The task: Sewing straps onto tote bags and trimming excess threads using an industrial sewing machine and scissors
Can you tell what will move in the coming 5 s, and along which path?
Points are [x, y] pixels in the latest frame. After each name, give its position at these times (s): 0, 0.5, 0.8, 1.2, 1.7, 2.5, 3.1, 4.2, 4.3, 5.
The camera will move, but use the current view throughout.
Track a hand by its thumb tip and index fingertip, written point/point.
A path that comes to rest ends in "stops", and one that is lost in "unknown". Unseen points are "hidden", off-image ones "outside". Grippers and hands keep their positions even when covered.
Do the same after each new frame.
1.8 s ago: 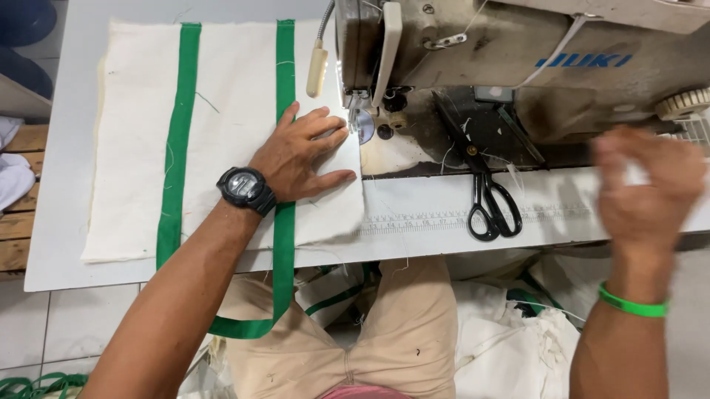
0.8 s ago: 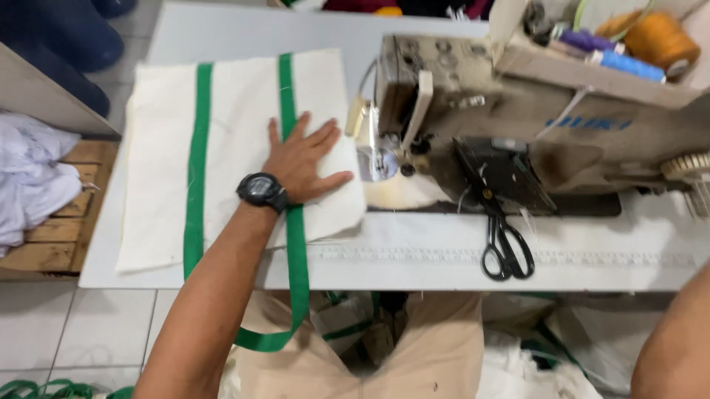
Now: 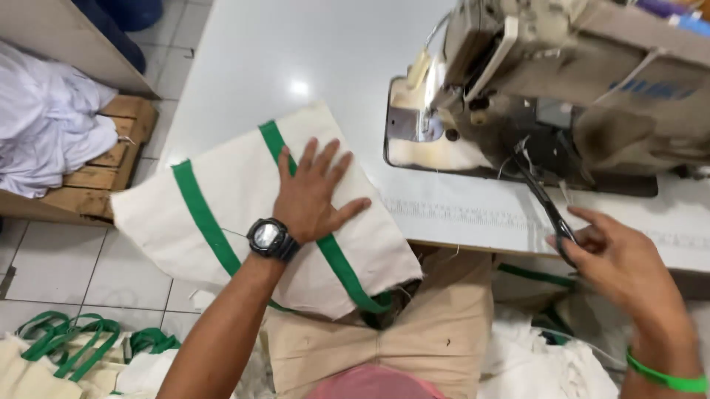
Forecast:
white tote bag with green straps: [270, 216] [272, 219] [275, 218] [299, 200] [266, 161] [310, 199] [325, 188] [321, 190] [323, 186] [323, 145]
black tailor's scissors: [546, 205] [437, 269] [430, 248] [529, 245] [547, 187] [553, 180] stops
left hand: [369, 210]/[352, 163] [362, 210]/[330, 166] [361, 210]/[329, 166] [326, 198]/[341, 156] [277, 112]/[278, 87] [351, 181]/[339, 144] [387, 185]/[403, 178] [414, 208]/[421, 192] [415, 207]/[422, 187] [409, 134]/[416, 105]
right hand: [554, 253]/[564, 218] [473, 301]/[461, 305] [447, 277]/[447, 272] [510, 267]/[527, 253] [538, 216]/[536, 212] [415, 292]/[428, 260] [390, 287]/[386, 272] [424, 230]/[423, 220] [423, 228]/[419, 214] [422, 181]/[423, 162]

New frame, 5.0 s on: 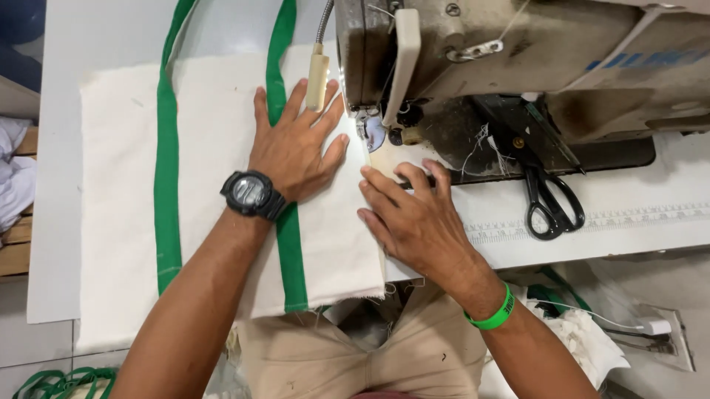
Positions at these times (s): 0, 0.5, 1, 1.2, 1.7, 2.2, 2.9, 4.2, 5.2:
white tote bag with green straps: [227, 188] [224, 162] [224, 167] [222, 166] [221, 163] [226, 168] stops
left hand: [342, 139]/[344, 98] [344, 116]/[344, 79] [344, 115]/[343, 73] [348, 144]/[344, 135] [362, 189]/[357, 149] [368, 189]/[360, 147] [363, 185]/[358, 144] [361, 277]/[363, 257] [365, 231]/[360, 173]
right hand: [363, 209]/[360, 182] [361, 189]/[362, 164] [363, 188]/[363, 162] [362, 188]/[358, 165] [584, 179]/[666, 138] [586, 154]/[665, 121] [625, 173]/[673, 145] [374, 283]/[371, 265] [374, 285]/[375, 274]

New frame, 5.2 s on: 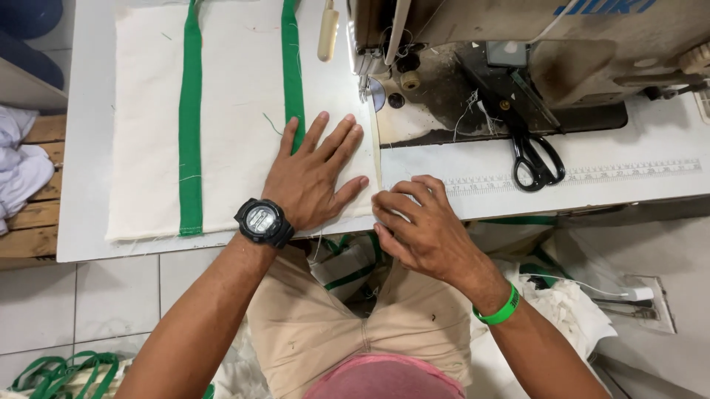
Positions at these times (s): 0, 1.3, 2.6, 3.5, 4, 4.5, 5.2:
white tote bag with green straps: [242, 113] [241, 83] [233, 16] [232, 18] [234, 8] [181, 12] [219, 273]
black tailor's scissors: [515, 123] [515, 123] [515, 123] [515, 123] [515, 123] [515, 123] [523, 143]
left hand: [364, 182]/[360, 130] [363, 163]/[370, 125] [357, 83]/[351, 53] [357, 90]/[348, 59] [347, 68]/[346, 46] [310, 43]/[309, 11] [280, 189]/[267, 164]
right hand: [373, 224]/[374, 216] [364, 188]/[367, 172] [565, 102]/[618, 75] [603, 118]/[633, 104] unknown

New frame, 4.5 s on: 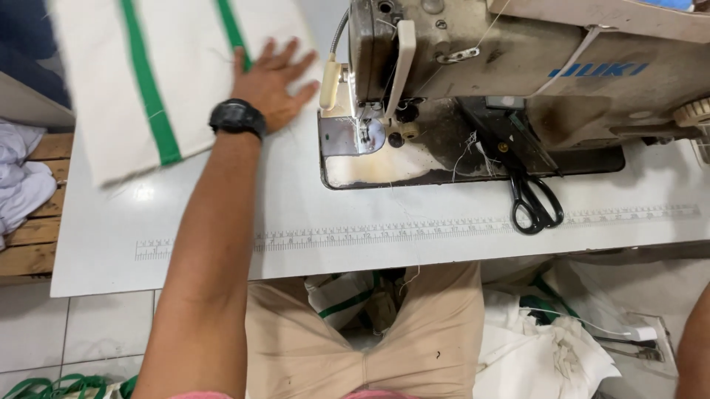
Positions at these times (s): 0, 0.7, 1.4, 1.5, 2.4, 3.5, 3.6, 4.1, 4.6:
white tote bag with green straps: [189, 55] [217, 307] [212, 309] [210, 313] [228, 297] [180, 204] [182, 208] [176, 212] [176, 212]
black tailor's scissors: [514, 165] [520, 187] [347, 264] [359, 248] [494, 186] [496, 174] [495, 169] [494, 185] [494, 185]
left hand: [312, 85]/[313, 54] [277, 229]/[266, 204] [274, 229]/[254, 217] [276, 230]/[253, 212] [277, 194]/[252, 154] [281, 193]/[257, 151] [278, 216]/[247, 181] [199, 242]/[199, 242] [107, 386]/[108, 357]

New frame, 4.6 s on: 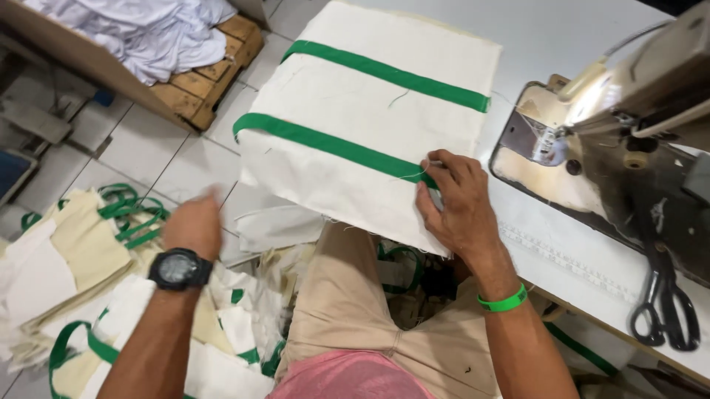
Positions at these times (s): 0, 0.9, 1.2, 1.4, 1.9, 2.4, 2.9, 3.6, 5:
white tote bag with green straps: [366, 120] [366, 120] [366, 120] [366, 120] [366, 120] [366, 120] [366, 120] [371, 121] [411, 136]
left hand: [226, 218]/[237, 198] [252, 173]/[252, 160] [362, 197]/[369, 192] [337, 151]/[340, 148] [390, 167]/[391, 165] [363, 177]/[363, 168] [179, 166]/[139, 142] [355, 88]/[353, 86] [426, 157]/[430, 156]
right hand: [421, 183]/[421, 167] [419, 184]/[420, 166] [418, 183]/[419, 165] [418, 185]/[419, 165] [420, 187]/[422, 164] [422, 187]/[422, 163] [428, 190]/[423, 161] [430, 191]/[426, 163] [456, 287]/[464, 254]

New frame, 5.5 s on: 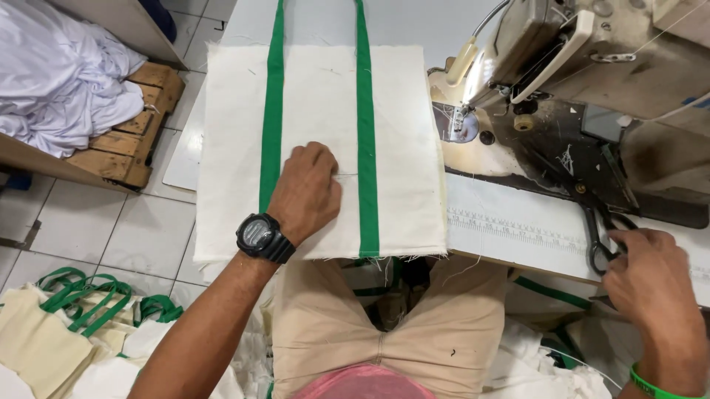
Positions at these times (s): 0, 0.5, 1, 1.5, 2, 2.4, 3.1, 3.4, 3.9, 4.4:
black tailor's scissors: [589, 204] [592, 220] [488, 259] [409, 252] [378, 246] [379, 257] [361, 236] [362, 236] [367, 247] [475, 266]
left hand: [325, 174]/[327, 169] [318, 166]/[325, 154] [342, 138]/[338, 138] [304, 162]/[315, 130] [343, 172]/[343, 164] [345, 168]/[341, 172] [351, 173]/[347, 173] [351, 173]/[346, 174] [346, 174]/[342, 175] [444, 151]/[450, 126]
right hand: [622, 263]/[614, 232] [601, 276]/[621, 244] [508, 324]/[505, 291] [447, 290]/[426, 288] [408, 286]/[394, 285] [408, 298]/[392, 295] [382, 275]/[367, 279] [387, 276]/[372, 280] [414, 305]/[381, 295] [480, 333]/[475, 302]

